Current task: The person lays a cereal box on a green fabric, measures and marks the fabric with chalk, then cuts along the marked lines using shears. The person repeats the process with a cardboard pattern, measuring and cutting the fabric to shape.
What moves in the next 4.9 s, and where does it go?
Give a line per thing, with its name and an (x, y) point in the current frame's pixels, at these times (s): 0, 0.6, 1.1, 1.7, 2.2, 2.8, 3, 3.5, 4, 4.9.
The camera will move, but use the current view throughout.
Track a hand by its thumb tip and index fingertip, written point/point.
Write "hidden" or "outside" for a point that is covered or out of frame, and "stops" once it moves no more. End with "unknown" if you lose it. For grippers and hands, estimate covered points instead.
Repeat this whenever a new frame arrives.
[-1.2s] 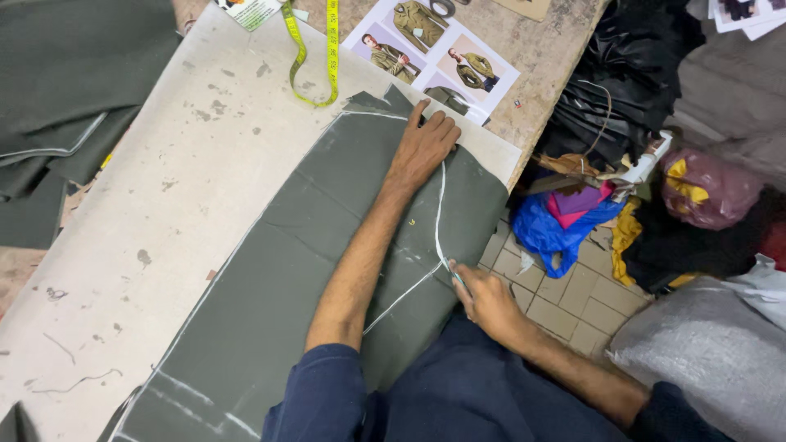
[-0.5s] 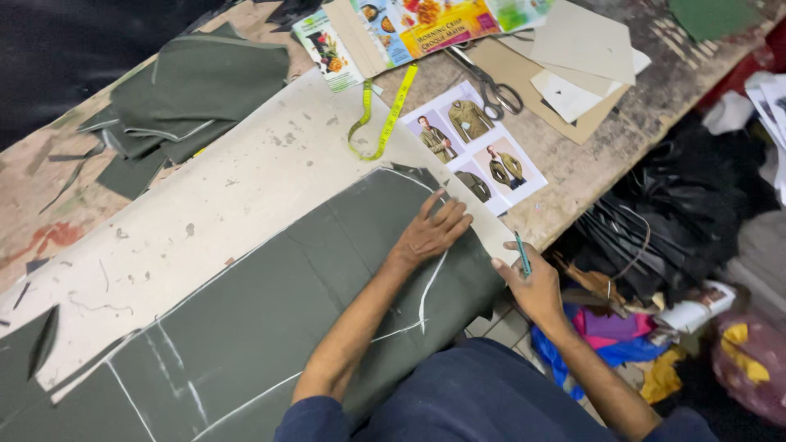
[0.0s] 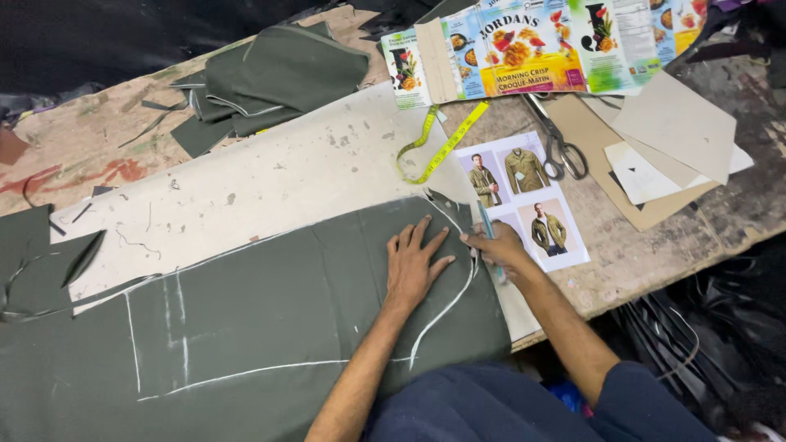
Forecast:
blue craft knife: (486, 225) (458, 211) (448, 209) (486, 273) (491, 221) (521, 198) (476, 252) (467, 243) (496, 282) (349, 275)
narrow green fabric offcut: (454, 211) (454, 211) (454, 211) (454, 211) (509, 276) (512, 248) (510, 217) (510, 217) (510, 217) hidden
left hand: (452, 260)/(445, 230) (450, 260)/(439, 223) (451, 250)/(432, 215) (452, 245)/(431, 215) (452, 266)/(441, 229) (452, 265)/(452, 237) (449, 271)/(458, 245) (448, 271)/(458, 242) (451, 273)/(460, 242) (40, 439)/outside
right hand: (464, 239)/(470, 235) (478, 232)/(467, 212) (457, 224)/(445, 205) (514, 304)/(499, 276) (492, 228)/(492, 211) (521, 208)/(526, 201) (482, 263)/(485, 269) (472, 257)/(477, 254) (511, 297)/(516, 296) (349, 301)/(340, 265)

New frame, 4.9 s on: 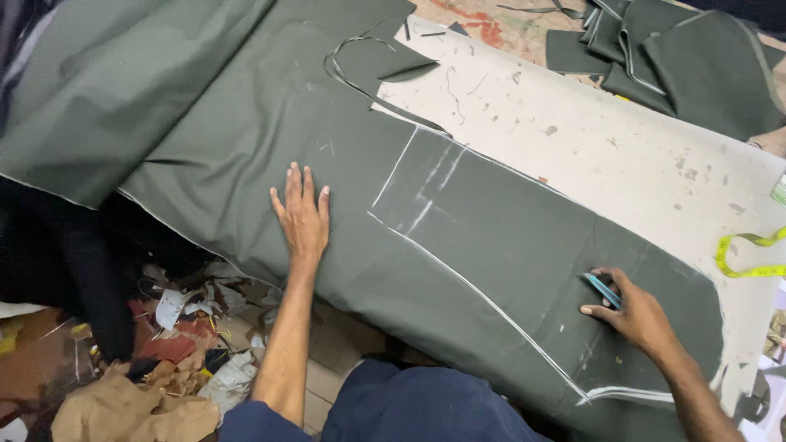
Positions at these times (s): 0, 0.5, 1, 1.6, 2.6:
blue craft knife: (602, 290) (471, 189) (428, 171) (447, 136) (666, 126)
chalk-outlined green fabric sleeve piece: (565, 268) (565, 268) (565, 268) (565, 268) (590, 248)
left hand: (329, 190)/(308, 165) (417, 237)/(356, 191) (412, 228)/(351, 189) (407, 218)/(342, 191) (382, 232)/(361, 200)
right hand: (582, 308)/(597, 275) (461, 210)/(429, 203) (415, 213)/(398, 211) (440, 179)/(419, 181) (651, 137)/(640, 125)

